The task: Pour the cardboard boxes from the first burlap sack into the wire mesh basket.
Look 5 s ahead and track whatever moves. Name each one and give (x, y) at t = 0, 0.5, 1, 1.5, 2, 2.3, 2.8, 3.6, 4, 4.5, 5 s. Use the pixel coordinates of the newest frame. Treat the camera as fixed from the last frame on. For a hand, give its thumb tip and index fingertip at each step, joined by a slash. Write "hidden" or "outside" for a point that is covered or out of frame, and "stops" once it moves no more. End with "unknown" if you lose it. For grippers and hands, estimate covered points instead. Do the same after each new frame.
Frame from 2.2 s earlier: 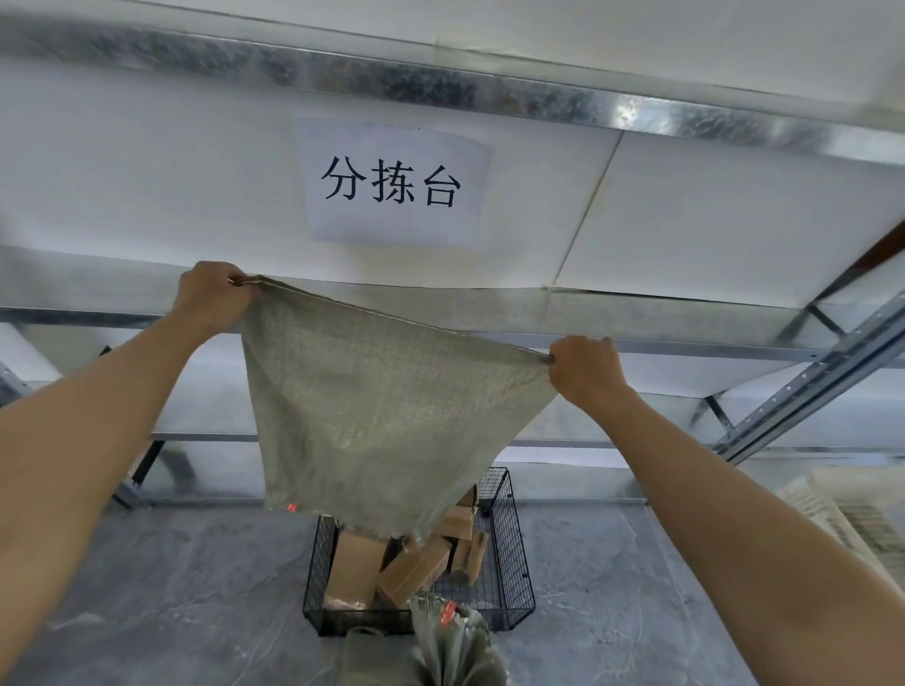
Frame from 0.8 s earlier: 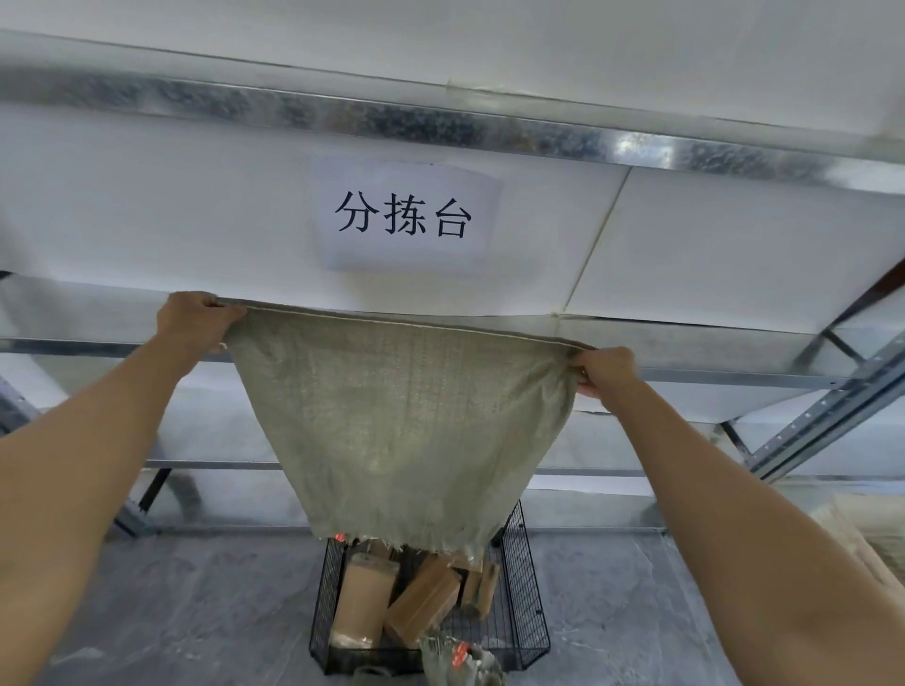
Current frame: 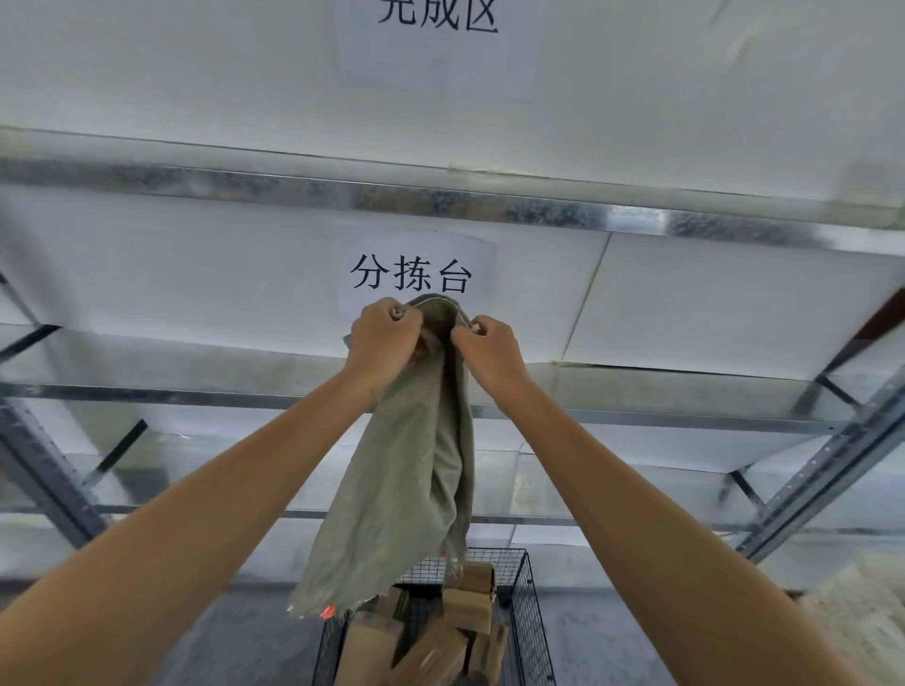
empty grey-green burlap sack: (403, 460) (423, 466) (419, 478) (420, 477) (427, 435) (413, 444) (446, 483) (452, 448) (450, 441) (426, 461) (432, 460)
left hand: (411, 313)/(409, 326) (291, 374)/(292, 375) (283, 368)/(275, 360) (315, 377)/(297, 391) (378, 368)/(373, 380) (436, 365)/(432, 368) (438, 341)/(458, 354) (377, 349)/(379, 337) (394, 320)/(403, 317) (363, 305)/(351, 301) (355, 332)/(356, 327)
right hand: (458, 335)/(469, 343) (580, 375)/(563, 366) (530, 387)/(550, 374) (518, 395)/(539, 405) (473, 383)/(480, 390) (464, 373)/(459, 372) (458, 358)/(448, 364) (505, 334)/(493, 326) (521, 344)/(510, 338) (523, 323)/(525, 306) (512, 346)/(503, 335)

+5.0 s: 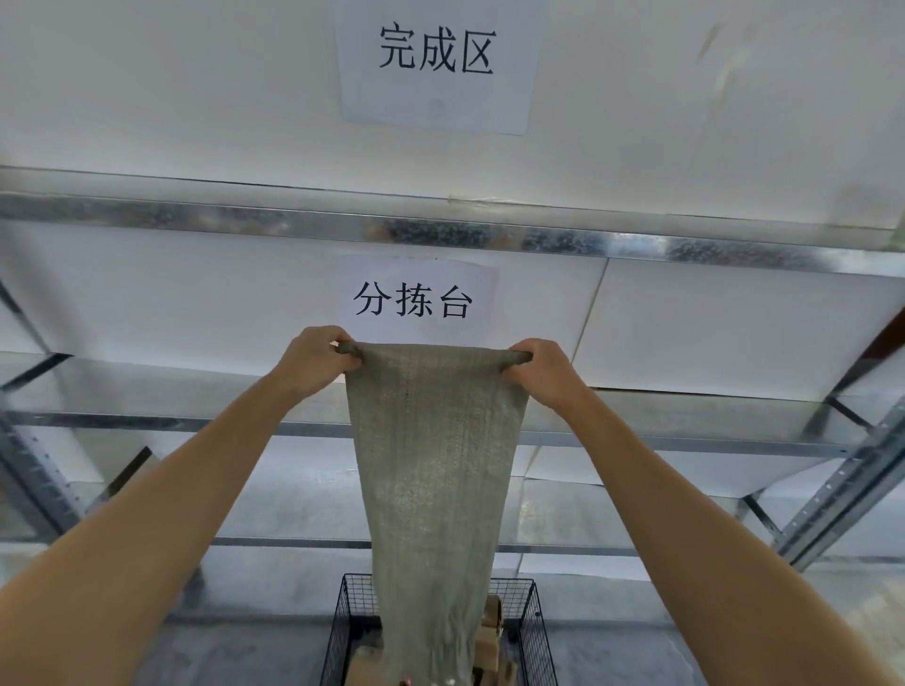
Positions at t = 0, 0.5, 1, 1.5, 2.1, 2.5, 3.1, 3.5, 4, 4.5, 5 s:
empty grey-green burlap sack: (431, 488) (436, 439) (425, 485) (445, 491) (417, 444) (399, 485) (406, 494) (403, 430) (399, 506) (395, 441) (392, 487)
left hand: (356, 359)/(357, 354) (356, 341)/(352, 337) (331, 339)/(341, 326) (378, 395)/(373, 366) (342, 354)/(333, 346) (299, 339)/(308, 325) (346, 395)/(343, 386) (338, 354)/(333, 347) (335, 382)/(343, 361) (333, 379)/(308, 390) (309, 324)/(295, 317)
right hand: (511, 371)/(502, 360) (514, 352)/(515, 364) (516, 353)/(493, 340) (500, 381)/(488, 351) (496, 351)/(496, 348) (493, 347)/(475, 342) (479, 388)/(483, 381) (493, 358)/(493, 358) (465, 378)/(464, 362) (477, 374)/(489, 383) (491, 345)/(474, 335)

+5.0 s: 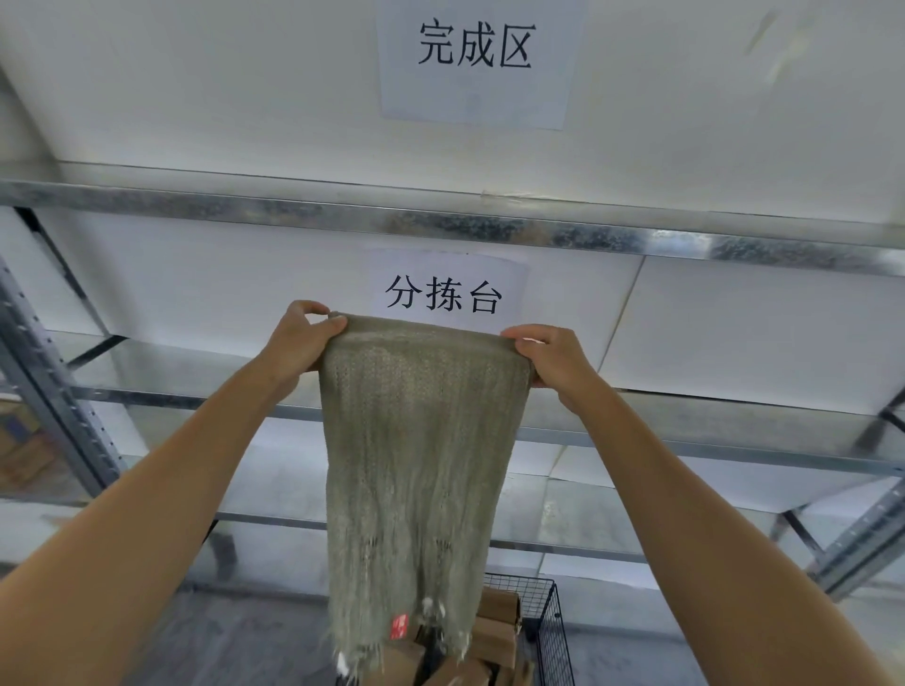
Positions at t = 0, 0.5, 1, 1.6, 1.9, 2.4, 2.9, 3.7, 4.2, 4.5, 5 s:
empty grey-green burlap sack: (417, 474) (420, 447) (420, 443) (409, 442) (394, 504) (400, 435) (382, 430) (375, 452) (380, 410) (374, 412) (368, 410)
left hand: (343, 313)/(330, 306) (323, 325)/(345, 311) (366, 364)/(363, 337) (333, 348)/(322, 337) (305, 328)/(312, 328) (355, 392)/(350, 352) (318, 389)/(295, 399) (261, 341)/(290, 341) (316, 399)/(311, 386) (302, 410)/(290, 405) (271, 365)/(247, 350)
right hand: (520, 340)/(503, 329) (501, 367)/(500, 345) (482, 380)/(488, 341) (496, 341)/(507, 323) (510, 344)/(480, 343) (463, 391)/(475, 351) (465, 392)/(468, 373) (480, 349)/(453, 349) (454, 389)/(457, 373) (455, 388)/(466, 388) (452, 369)/(453, 342)

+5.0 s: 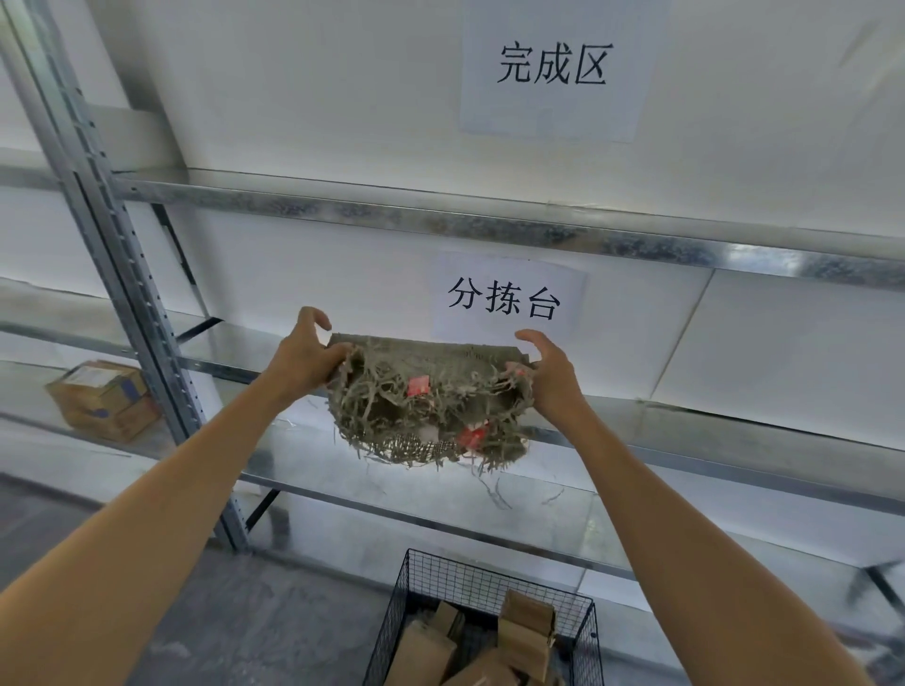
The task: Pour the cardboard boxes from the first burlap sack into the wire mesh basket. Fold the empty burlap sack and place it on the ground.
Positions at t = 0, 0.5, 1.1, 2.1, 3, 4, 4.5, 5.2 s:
empty grey-green burlap sack: (428, 393) (416, 412) (346, 441) outside (51, 386) (147, 542) (192, 619) (212, 643)
left hand: (350, 344)/(331, 330) (375, 421)/(363, 372) (261, 475)/(263, 462) outside outside (72, 561)/(83, 546) (130, 645)/(134, 635) (162, 661)/(172, 653)
right hand: (508, 363)/(510, 338) (458, 424)/(482, 364) (442, 435)/(444, 428) (85, 457)/(56, 441) (134, 374)/(119, 353) (199, 516)/(190, 509) (240, 590)/(229, 585) (250, 617)/(251, 619)

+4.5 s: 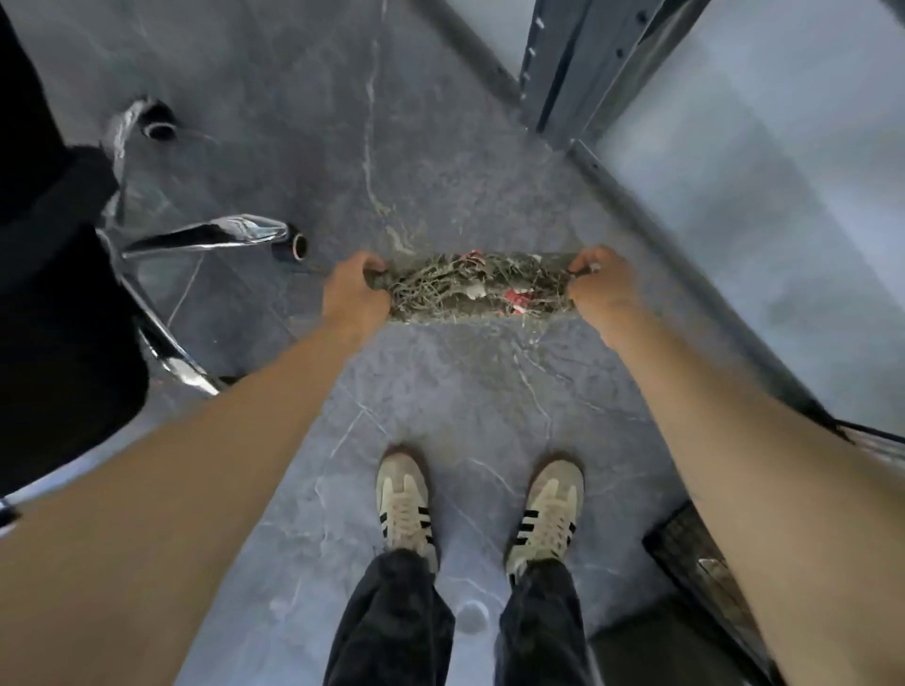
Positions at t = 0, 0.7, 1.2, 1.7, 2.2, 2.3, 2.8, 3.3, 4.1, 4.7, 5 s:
empty grey-green burlap sack: (477, 286) (484, 299) (491, 264) stops
left hand: (376, 296)/(381, 270) (417, 301)/(431, 296) (437, 230)/(449, 245) outside unknown
right hand: (579, 288)/(566, 271) (555, 305)/(550, 298) (577, 243)/(573, 225) outside unknown

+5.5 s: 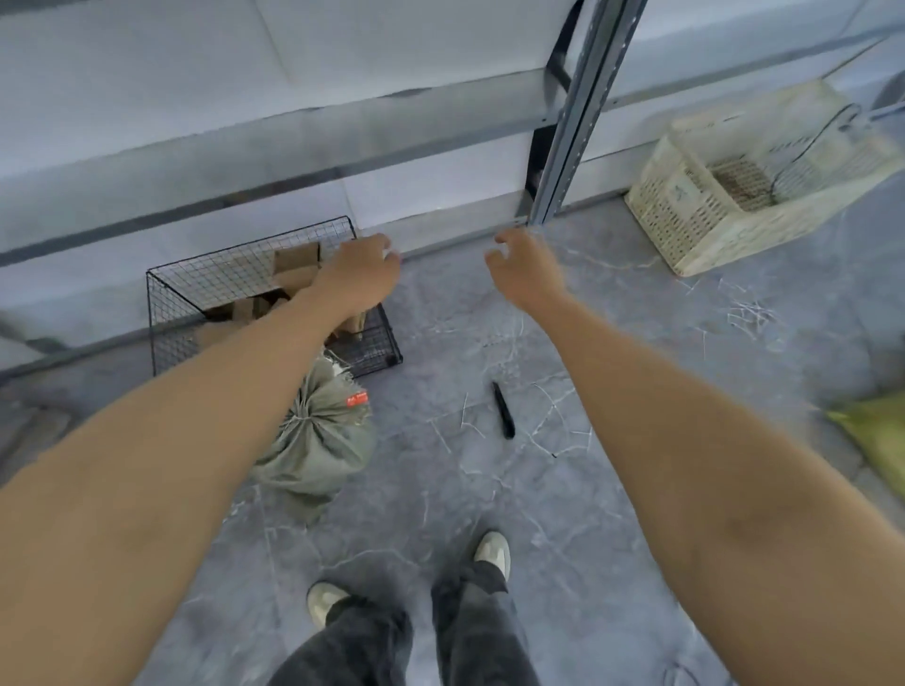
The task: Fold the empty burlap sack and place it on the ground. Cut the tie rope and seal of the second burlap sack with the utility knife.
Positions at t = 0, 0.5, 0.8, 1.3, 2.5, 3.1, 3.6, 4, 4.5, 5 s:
full tied burlap sack: (318, 446) (318, 446) (318, 446) (318, 446) (318, 446) (282, 424) (312, 424) (309, 430) (312, 429) (343, 421)
black and green utility knife: (503, 410) (503, 410) (503, 410) (499, 406) (444, 364) (363, 379) (325, 405) (304, 415) (296, 408) (315, 399)
left hand: (393, 246)/(391, 253) (443, 366)/(436, 379) (440, 385)/(434, 385) (444, 399)/(439, 397) (415, 370)/(416, 372) (340, 389)/(332, 373) (305, 411)/(269, 387) (278, 409)/(277, 403) (238, 400)/(240, 396) (283, 405)/(290, 401)
right hand: (493, 246)/(498, 233) (499, 375)/(506, 366) (495, 394)/(500, 390) (494, 415)/(506, 407) (440, 366)/(440, 364) (356, 379)/(358, 382) (319, 406)/(318, 405) (289, 428)/(291, 409) (284, 411)/(285, 408) (297, 392)/(299, 388)

